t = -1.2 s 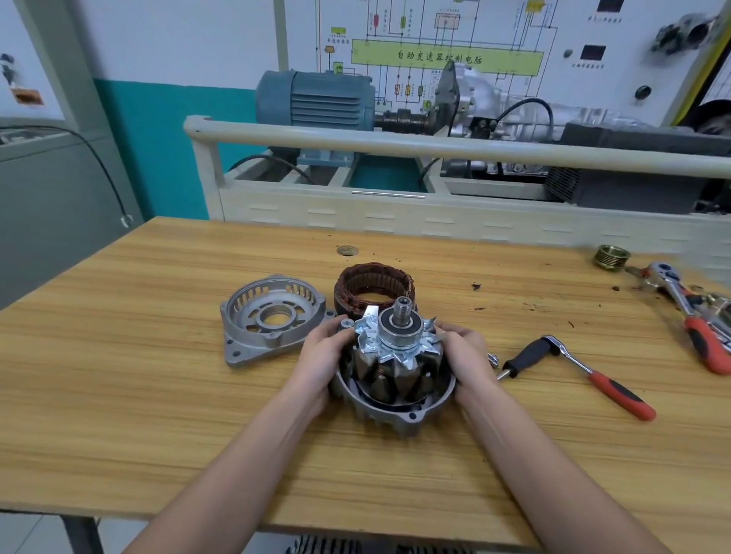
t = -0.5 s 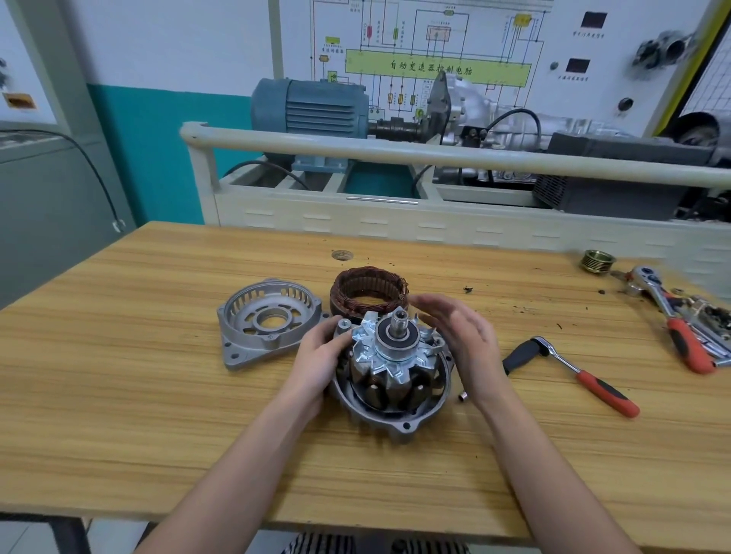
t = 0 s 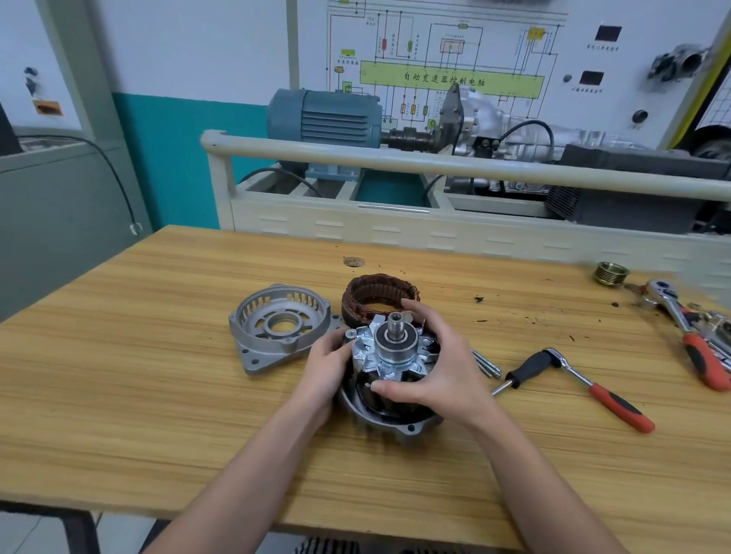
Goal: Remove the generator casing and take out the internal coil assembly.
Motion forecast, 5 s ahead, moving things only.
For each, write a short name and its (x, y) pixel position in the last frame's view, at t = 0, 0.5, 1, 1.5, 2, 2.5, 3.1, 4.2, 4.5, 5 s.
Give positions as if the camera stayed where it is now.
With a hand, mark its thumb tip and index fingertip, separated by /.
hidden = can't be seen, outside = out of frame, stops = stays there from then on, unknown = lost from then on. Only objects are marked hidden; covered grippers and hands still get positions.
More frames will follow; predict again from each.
generator rotor in silver casing: (394, 375) (402, 379) (402, 385) (409, 398) (410, 396) (403, 376) (403, 374) (399, 367) (400, 366) (408, 359)
left hand: (362, 342)/(367, 333) (364, 338)/(357, 325) (367, 338)/(354, 319) (373, 342)/(359, 313) (377, 340)/(371, 338) (366, 341)/(369, 328) (348, 331)/(366, 326) (345, 325)/(373, 336) (349, 323)/(374, 330) (360, 328)/(378, 327)
right hand: (370, 390)/(395, 299) (399, 363)/(402, 305) (384, 376)/(397, 337) (450, 360)/(428, 296) (430, 342)/(431, 330) (430, 342)/(426, 321) (431, 343)/(438, 323) (439, 361)/(445, 339) (441, 360)/(444, 339) (445, 339)/(438, 338)

